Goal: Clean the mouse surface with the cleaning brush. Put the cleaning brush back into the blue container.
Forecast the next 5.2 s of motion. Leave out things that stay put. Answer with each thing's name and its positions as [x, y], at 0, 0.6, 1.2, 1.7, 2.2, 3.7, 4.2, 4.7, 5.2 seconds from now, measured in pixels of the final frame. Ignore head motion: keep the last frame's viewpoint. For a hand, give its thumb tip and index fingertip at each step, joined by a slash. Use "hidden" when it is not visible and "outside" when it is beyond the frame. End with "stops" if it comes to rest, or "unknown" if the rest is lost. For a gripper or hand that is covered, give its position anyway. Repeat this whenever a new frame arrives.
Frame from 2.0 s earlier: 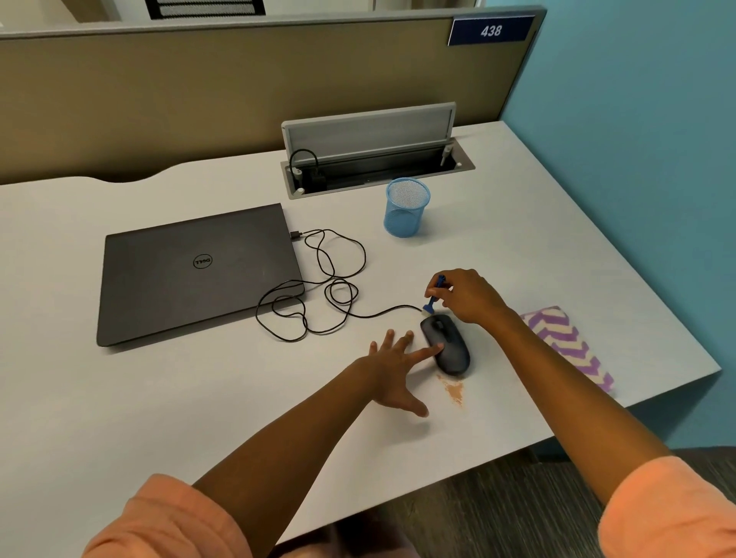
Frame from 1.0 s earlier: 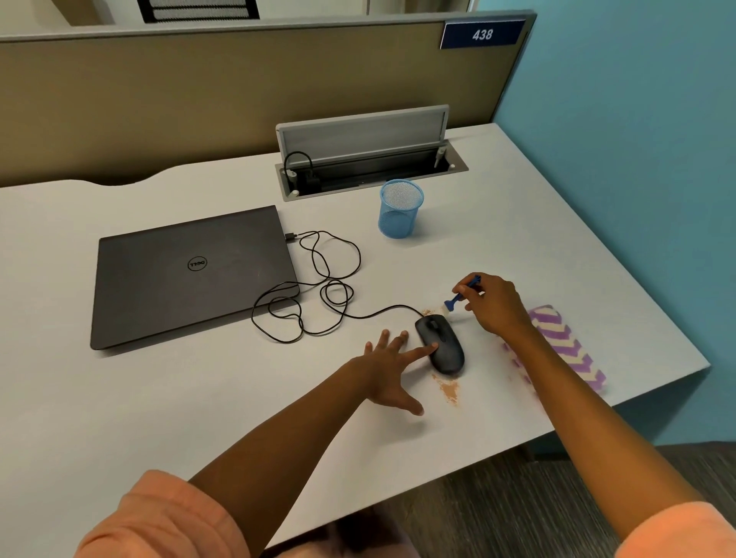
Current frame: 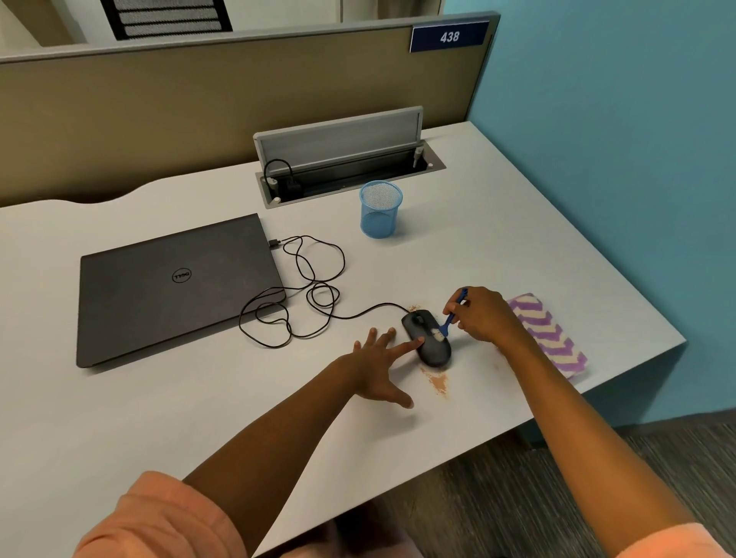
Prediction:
small blue cleaning brush: [452, 315] [442, 304] [440, 303] [445, 338] [457, 345] [446, 348] [435, 324] [449, 297] [431, 241]
left hand: [410, 403]/[418, 337] [410, 403]/[418, 337] [409, 403]/[417, 337] [407, 398]/[409, 325] [407, 403]/[417, 333] [406, 402]/[417, 336] [405, 396]/[395, 324] [404, 370]/[391, 320] [378, 338]/[351, 279]
right hand: [453, 307]/[446, 311] [446, 299]/[438, 301] [444, 308]/[437, 310] [445, 332]/[439, 337] [456, 343]/[445, 341] [445, 343]/[438, 344] [438, 325]/[431, 318] [467, 295]/[457, 294] [433, 247]/[423, 241]

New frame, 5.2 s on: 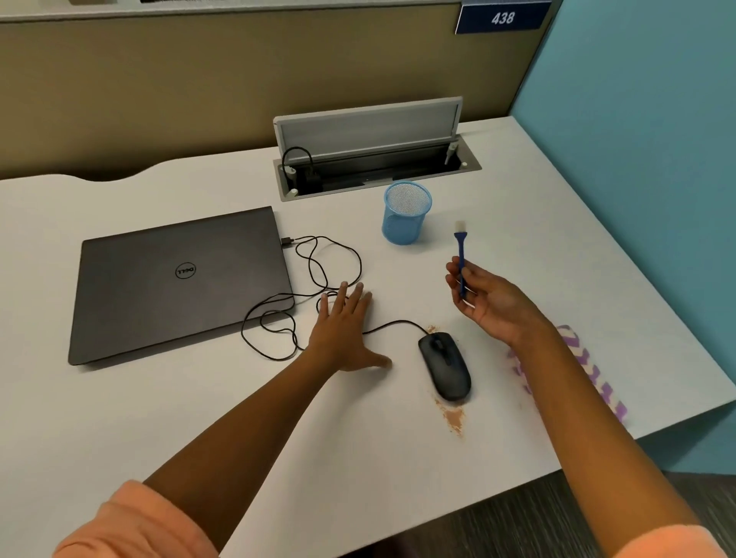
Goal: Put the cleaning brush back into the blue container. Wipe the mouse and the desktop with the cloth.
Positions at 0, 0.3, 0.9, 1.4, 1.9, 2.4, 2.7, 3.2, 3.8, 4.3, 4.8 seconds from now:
small blue cleaning brush: [461, 260] [431, 216] [411, 190] [394, 210] stops
black wired mouse: [445, 366] [445, 366] [445, 366] [445, 366] [445, 366] [445, 366] [448, 368] [450, 373] [383, 326] [371, 342] [396, 370]
purple and white zigzag cloth: [575, 374] [575, 374] [575, 374] [575, 374] [575, 374] [575, 374] [553, 369] [553, 366] [482, 307] [431, 338] [482, 437]
left hand: [391, 361]/[366, 290] [386, 367]/[366, 288] [382, 368]/[364, 285] [384, 369]/[365, 284] [388, 372]/[360, 290] [421, 369]/[462, 329] [427, 363]/[464, 356] [432, 368]/[458, 361] [371, 322]/[402, 317] [351, 338]/[387, 333] [378, 365]/[412, 365]
right hand: [463, 267]/[452, 259] [429, 224]/[424, 223] [411, 199]/[419, 192] [444, 214]/[442, 208] [449, 302]/[440, 296] [525, 349]/[537, 337] [530, 374]/[571, 351] [540, 378]/[568, 352] [472, 314]/[482, 290] [430, 352]/[414, 325] [492, 462]/[464, 442]

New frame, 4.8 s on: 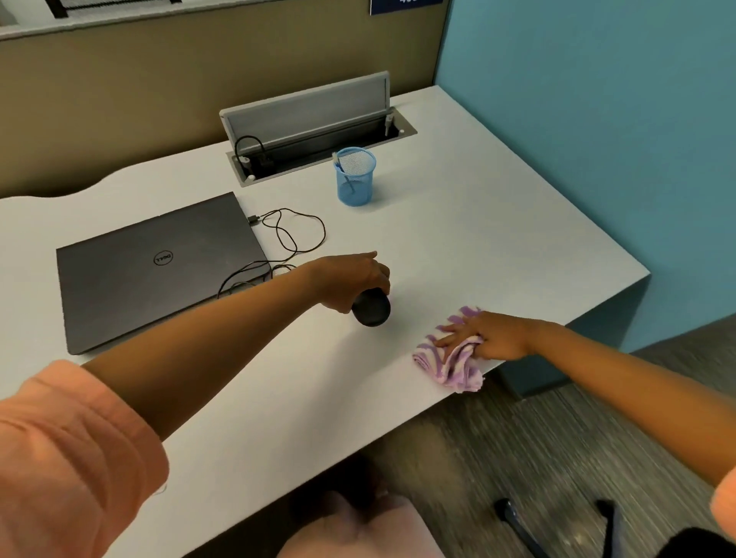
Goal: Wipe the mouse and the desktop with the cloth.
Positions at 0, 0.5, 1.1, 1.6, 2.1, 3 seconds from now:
black wired mouse: [369, 300] [379, 313] [379, 324] [387, 309] [414, 296] [412, 303]
purple and white zigzag cloth: [455, 351] [570, 327] [478, 306] [599, 322] [513, 244] [490, 263]
left hand: [353, 296]/[382, 292] [363, 308]/[392, 307] [363, 317]/[393, 317] [372, 302]/[400, 300] [399, 292]/[424, 287] [395, 300]/[420, 292]
right hand: [459, 354]/[436, 347] [572, 321]/[559, 320] [492, 306]/[471, 305] [602, 325]/[594, 320] [540, 257]/[516, 239] [494, 281]/[488, 269]

